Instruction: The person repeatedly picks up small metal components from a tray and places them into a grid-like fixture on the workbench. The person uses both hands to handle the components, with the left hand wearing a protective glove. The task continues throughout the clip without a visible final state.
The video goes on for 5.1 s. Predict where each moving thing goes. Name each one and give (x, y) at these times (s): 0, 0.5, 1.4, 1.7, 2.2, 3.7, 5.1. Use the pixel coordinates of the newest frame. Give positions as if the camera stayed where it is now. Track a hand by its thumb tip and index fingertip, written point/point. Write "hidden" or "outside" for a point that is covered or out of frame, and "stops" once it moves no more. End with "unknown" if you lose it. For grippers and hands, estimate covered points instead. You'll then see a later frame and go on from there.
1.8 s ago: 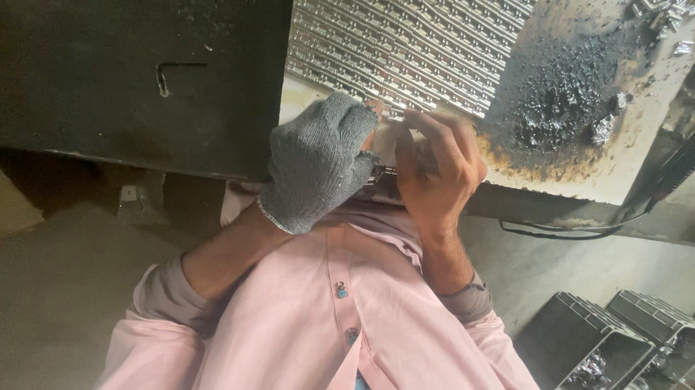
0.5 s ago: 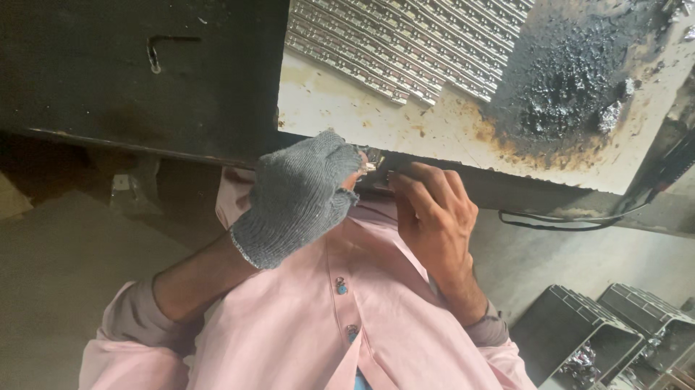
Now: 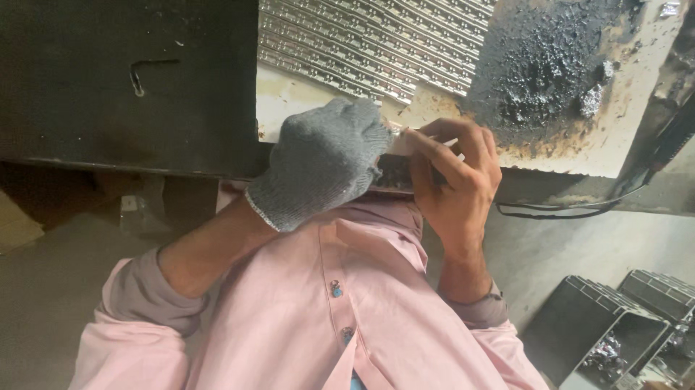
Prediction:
small metal clip: (394, 130) (406, 134) (394, 111) (398, 110) (398, 110) hidden hidden
left hand: (374, 151)/(383, 132) (394, 147)/(378, 126) (379, 142)/(383, 112) (347, 173)/(352, 153) (326, 184)/(323, 164) (286, 82)/(271, 54) (316, 139)/(316, 99)
right hand: (422, 153)/(415, 133) (416, 146)/(421, 126) (402, 127)/(410, 116) (399, 159)/(403, 149) (378, 174)/(385, 167) (316, 92)/(317, 58) (353, 126)/(338, 103)

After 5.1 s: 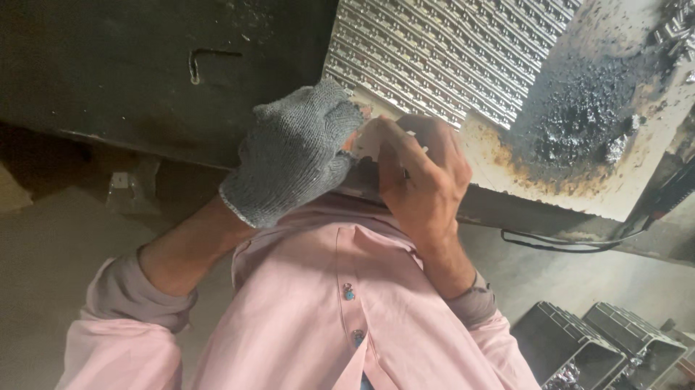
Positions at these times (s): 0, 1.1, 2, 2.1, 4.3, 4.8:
small metal clip: hidden (393, 179) (388, 136) (388, 130) hidden hidden
left hand: (351, 148)/(361, 110) (379, 199)/(383, 183) (372, 158)/(383, 127) (372, 152)/(384, 117) (233, 118)/(222, 103) (262, 102)/(254, 97)
right hand: (391, 141)/(384, 117) (405, 199)/(408, 181) (403, 158)/(403, 139) (403, 154)/(401, 133) outside outside

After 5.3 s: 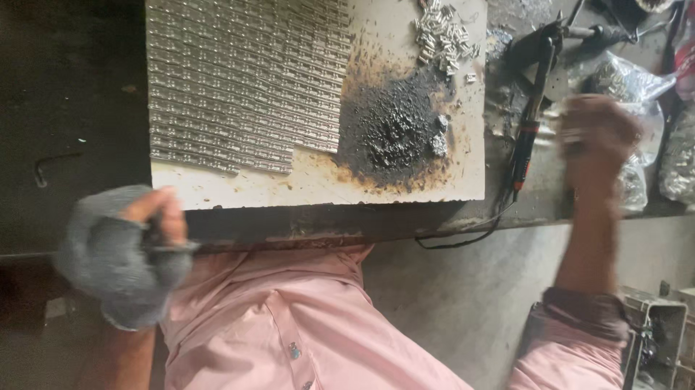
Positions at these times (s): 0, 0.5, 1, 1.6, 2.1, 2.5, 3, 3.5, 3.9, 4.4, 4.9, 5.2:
handful of small metal clips: (576, 130) (388, 144) (398, 141) stops
small metal clip: hidden hidden hidden (311, 208) (323, 189) (324, 158) hidden hidden hidden hidden hidden hidden
small metal clip: hidden hidden hidden hidden hidden hidden (396, 168) (398, 172) (345, 184) (338, 172) (333, 165) hidden
left hand: (180, 205)/(175, 193) (348, 179)/(343, 166) (370, 143)/(374, 131) (311, 214)/(312, 200) (310, 201)/(309, 187) (312, 175)/(308, 154) (354, 169)/(352, 156) (349, 183)/(347, 181) (326, 213)/(321, 198) (331, 193)/(324, 178) (324, 183)/(321, 159) (357, 166)/(356, 148)
right hand: (580, 96)/(565, 97) (371, 154)/(378, 117) (429, 144)/(403, 124) (392, 182)/(387, 170) (346, 200)/(334, 185) (325, 169)/(334, 148) (388, 170)/(394, 156) (399, 179)/(400, 162) (355, 199)/(357, 176) (354, 188)/(346, 169) (349, 173)/(361, 151) (378, 175)/(380, 156)

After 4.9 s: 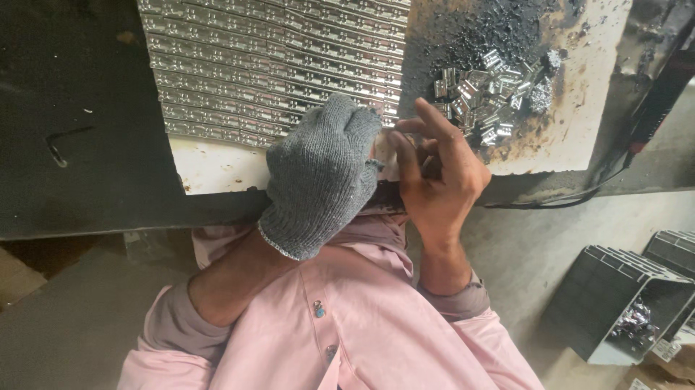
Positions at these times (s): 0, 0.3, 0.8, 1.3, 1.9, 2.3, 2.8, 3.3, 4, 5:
small metal clip: hidden hidden hidden (417, 138) (394, 143) (364, 131) hidden hidden hidden hidden
small metal clip: hidden hidden hidden hidden hidden hidden (444, 116) (398, 158) (406, 145) hidden
left hand: (375, 147)/(373, 118) (418, 125)/(420, 102) (437, 99)/(443, 84) (372, 173)/(371, 149) (348, 181)/(348, 160) (357, 163)/(347, 127) (391, 128)/(396, 112) (376, 171)/(374, 164) (383, 181)/(375, 165) (414, 131)/(414, 101)
right hand: (406, 131)/(425, 104) (442, 133)/(450, 109) (439, 146)/(451, 120) (421, 150)/(428, 140) (403, 151)/(400, 141) (378, 147)/(374, 131) (438, 130)/(451, 111) (423, 157)/(424, 146) (418, 157)/(418, 139) (435, 124)/(440, 107)

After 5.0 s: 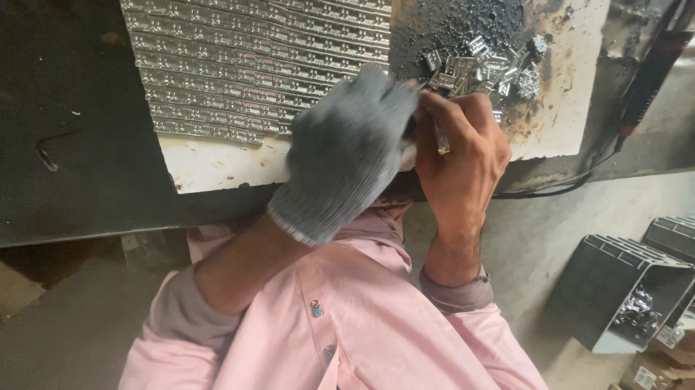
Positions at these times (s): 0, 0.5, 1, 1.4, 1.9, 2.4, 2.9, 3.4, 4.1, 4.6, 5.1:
small metal clip: hidden (427, 134) (387, 147) (354, 157) (351, 136) (349, 136) hidden hidden hidden hidden hidden
small metal clip: hidden hidden hidden hidden hidden hidden hidden (430, 135) (377, 146) (373, 140) hidden
small metal clip: hidden hidden hidden hidden hidden hidden hidden (435, 114) (435, 114) (435, 116) (465, 137)
left hand: (404, 122)/(403, 92) (429, 60)/(432, 42) (394, 133)/(395, 117) (339, 186)/(344, 148) (339, 161)/(336, 121) (332, 151)/(328, 124) (444, 104)/(445, 91) (408, 157)/(417, 129) (365, 180)/(366, 151) (370, 170)/(371, 145) (448, 107)/(451, 99)
right hand: (426, 115)/(430, 98) (434, 142)/(441, 126) (405, 161)/(409, 147) (387, 169)/(372, 145) (367, 143)/(380, 118) (365, 147)/(382, 130) (455, 130)/(470, 124) (438, 141)/(443, 133) (399, 162)/(394, 141) (420, 138)/(429, 114) (466, 147)/(475, 130)

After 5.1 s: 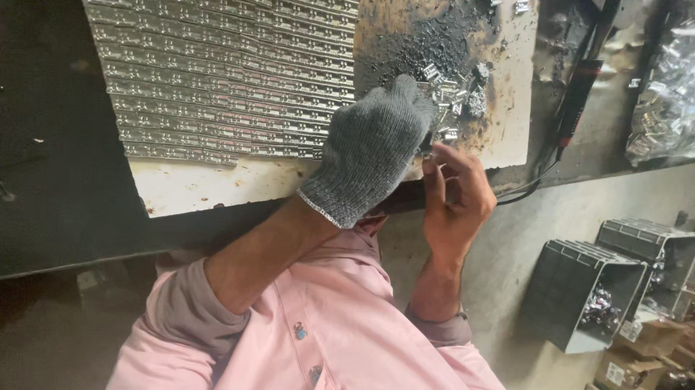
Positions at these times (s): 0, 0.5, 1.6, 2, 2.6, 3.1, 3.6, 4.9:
small metal clip: (428, 153) (437, 147) (280, 158) (278, 156) hidden hidden hidden hidden
small metal clip: hidden hidden hidden hidden hidden (440, 127) (444, 131) (295, 162)
left hand: (411, 126)/(412, 118) (422, 134)/(425, 120) (277, 195)/(265, 148) (268, 182)/(257, 150) (405, 135)/(401, 133) (411, 132)/(413, 116) (421, 135)/(420, 116) (281, 185)/(279, 149)
right hand: (430, 162)/(436, 146) (439, 158)/(450, 148) (303, 171)/(287, 152) (291, 166)/(296, 140) (431, 134)/(436, 123) (448, 132)/(456, 118) (451, 139)/(457, 125) (323, 180)/(308, 160)

